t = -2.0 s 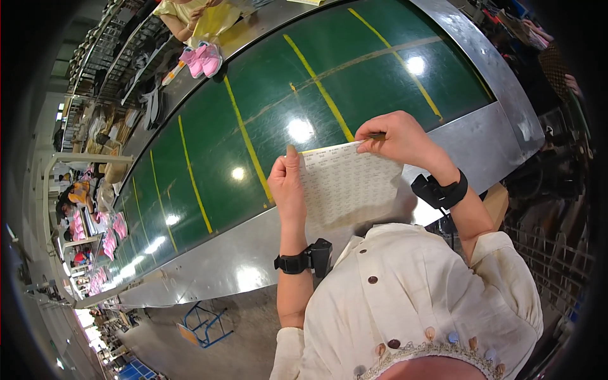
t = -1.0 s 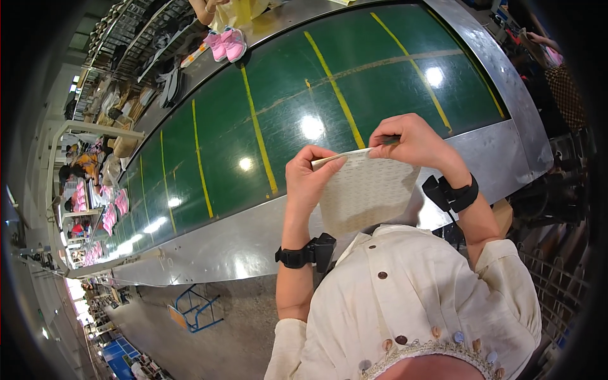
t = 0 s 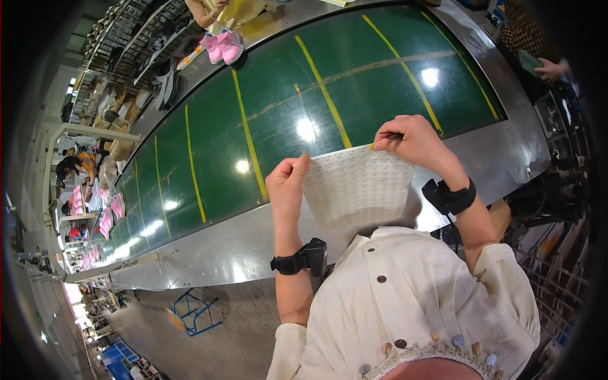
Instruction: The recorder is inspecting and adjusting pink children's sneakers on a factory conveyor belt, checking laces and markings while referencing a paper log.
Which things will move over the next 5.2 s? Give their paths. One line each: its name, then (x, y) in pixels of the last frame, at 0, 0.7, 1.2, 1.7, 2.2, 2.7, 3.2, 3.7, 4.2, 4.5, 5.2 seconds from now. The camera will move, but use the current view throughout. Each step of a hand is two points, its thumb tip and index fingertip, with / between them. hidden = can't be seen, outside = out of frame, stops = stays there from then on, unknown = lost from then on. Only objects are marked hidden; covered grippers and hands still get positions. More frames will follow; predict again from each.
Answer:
white label sheet with yellow backing: (357, 186) (353, 186) (357, 188) (344, 194) (340, 194) (341, 198) (349, 209) (336, 211) (319, 221) (295, 250) (407, 195)
small black thread snips: (393, 136) (405, 132) (404, 121) (415, 118) (413, 117) (410, 119) (403, 132) (380, 149) (360, 157) (348, 166) hidden
left hand: (302, 152)/(308, 162) (277, 156)/(284, 160) (268, 158)/(278, 161) (271, 158)/(287, 156) (277, 159)/(287, 159) (302, 164)/(292, 159) (327, 169)/(318, 164) (322, 174)/(315, 172) (316, 177)/(312, 173) (322, 171)/(320, 174) (327, 192)/(321, 193)
right hand: (378, 144)/(380, 140) (386, 143)/(387, 140) (383, 131)/(388, 136) (393, 122)/(396, 127) (393, 120)/(394, 125) (390, 123)/(392, 128) (381, 134)/(380, 123) (366, 155)/(366, 151) (350, 162)/(348, 153) (335, 174)/(335, 168) (413, 159)/(412, 155)

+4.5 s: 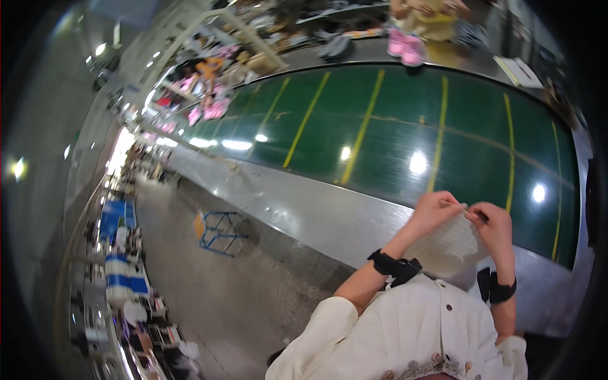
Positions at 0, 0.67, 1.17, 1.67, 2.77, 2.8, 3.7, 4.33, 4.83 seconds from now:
white label sheet with yellow backing: (450, 245) (486, 272) (501, 275) (511, 284) (518, 296) stops
small black thread snips: (482, 217) hidden hidden hidden hidden hidden (485, 256) hidden hidden
left hand: (462, 206)/(455, 207) (439, 224)/(432, 223) (435, 236)/(429, 233) (412, 255)/(408, 248) (416, 256)/(415, 250) (417, 256)/(416, 250) (419, 258)/(419, 251) (389, 293)/(387, 294) (387, 271)/(385, 272)
right hand: (470, 215)/(473, 211) (502, 249)/(504, 245) (517, 263)/(518, 261) (512, 267)/(513, 263) (498, 260)/(496, 259) (498, 259)/(495, 258) (482, 256)/(481, 253) (472, 254)/(471, 251) (462, 243)/(462, 239)

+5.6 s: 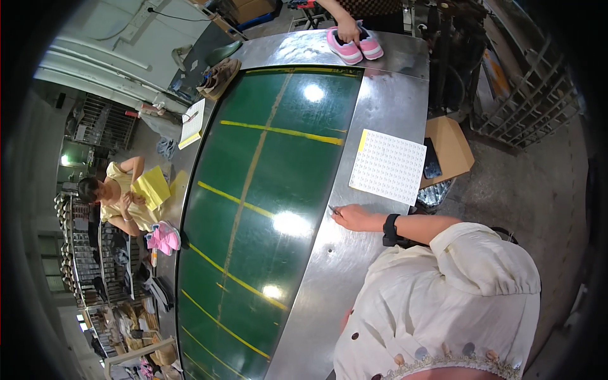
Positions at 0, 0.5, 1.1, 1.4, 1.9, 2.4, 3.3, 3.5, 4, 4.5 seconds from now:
small black thread snips: (333, 211) hidden hidden hidden hidden hidden hidden (305, 290) (310, 293) (316, 281)
pink child's sneaker with strap: (343, 46) (343, 46) (312, 123) (301, 134) (308, 268) (307, 270) (293, 308) (280, 328) (281, 326) (281, 321)
pink child's sneaker with strap: (367, 42) (367, 42) (322, 99) (313, 110) (319, 235) stops
left hand: (353, 310)/(353, 306) (350, 308)/(348, 305) (354, 309)/(353, 308) (344, 293)/(343, 292) (329, 257)/(314, 253) (335, 265)/(326, 258) (280, 276)/(273, 273) (264, 281)/(263, 278) (264, 280)/(267, 277) (258, 278)/(256, 276)
right hand: (335, 217)/(337, 215) (344, 184)/(340, 184) (346, 130)/(339, 119) (326, 138)/(324, 128) (351, 264)/(350, 255) (355, 273)/(351, 271) (308, 292)/(311, 291) (306, 306)/(309, 304) (311, 310)/(314, 306) (323, 304)/(319, 292)

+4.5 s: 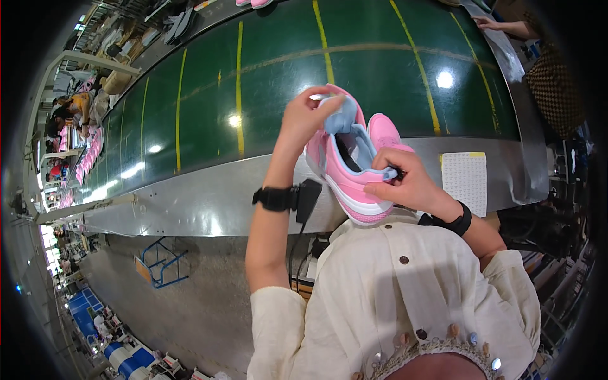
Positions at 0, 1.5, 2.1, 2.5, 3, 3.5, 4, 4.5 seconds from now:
small black thread snips: (396, 172) (396, 124) (443, 104) (418, 137) (423, 129) (427, 121) (432, 114) (437, 149)
pink child's sneaker with strap: (349, 160) (370, 130) (360, 134) (365, 143) (310, 178) (345, 165) stops
pink child's sneaker with strap: (387, 139) (387, 139) (387, 139) (387, 139) (386, 160) (358, 120) (352, 127) (371, 124)
left hand: (336, 99)/(323, 96) (334, 127)/(312, 113) (314, 155)/(314, 135) (313, 157)/(325, 137) (284, 166)/(289, 165) (333, 112)/(351, 108) (319, 131)/(350, 111) (336, 113)/(360, 108)
right hand: (370, 192)/(382, 180) (405, 138)/(405, 116) (434, 108)/(428, 93) (405, 146)/(396, 136) (393, 179)/(403, 158) (383, 150)/(386, 120) (431, 129)/(421, 103) (415, 158)/(417, 125)

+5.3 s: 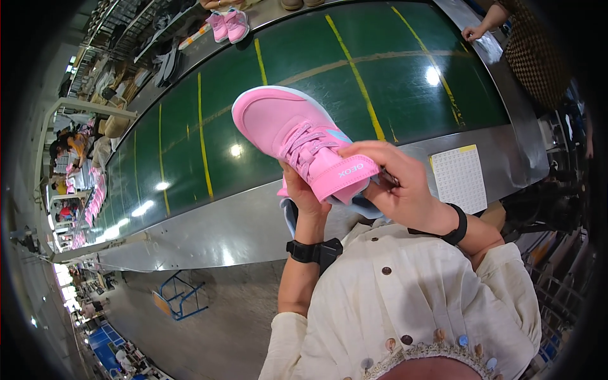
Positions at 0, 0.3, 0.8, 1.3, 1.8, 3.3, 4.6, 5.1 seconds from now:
small black thread snips: (388, 177) (375, 168) (394, 119) (419, 146) (439, 155) (383, 129) (380, 143) (401, 158)
pink child's sneaker with strap: (287, 201) (287, 201) (287, 201) (287, 201) (287, 201) (287, 201) (287, 201) (299, 196)
pink child's sneaker with strap: (306, 149) (315, 150) (349, 143) (338, 128) (320, 138) (309, 161) (347, 158) (357, 172)
left hand: (277, 164)/(300, 137) (287, 155)/(311, 135) (347, 173)/(348, 157) (305, 165)/(294, 122) (281, 154)/(315, 124) (296, 153)/(345, 147) (321, 173)/(321, 162) (296, 205)/(301, 200)
right hand: (363, 180)/(351, 157) (354, 166)/(348, 143) (372, 141)/(372, 121) (377, 145)/(388, 133) (405, 178)/(393, 132) (386, 138)/(379, 123) (363, 171)/(364, 145) (388, 170)/(389, 164)

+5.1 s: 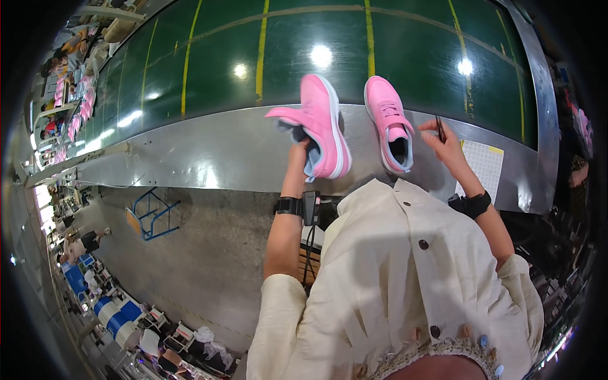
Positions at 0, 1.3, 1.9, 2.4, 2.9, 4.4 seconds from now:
small black thread snips: (441, 130) hidden hidden hidden hidden (356, 94)
pink child's sneaker with strap: (319, 128) (275, 133) (191, 113) (240, 70) (169, 86) (196, 103)
pink child's sneaker with strap: (389, 124) (378, 64) (342, 72) (375, 32) (358, 104) (325, 140)
left hand: (307, 138)/(312, 133) (297, 134)/(303, 119) (201, 127)/(223, 103) (251, 95)/(271, 65) (179, 81)/(217, 59) (194, 81)/(234, 64)
right hand: (424, 136)/(425, 130) (387, 110)/(376, 103) (353, 105)/(341, 94) (365, 82)/(365, 64) (372, 126)/(380, 103) (327, 88)/(334, 85)

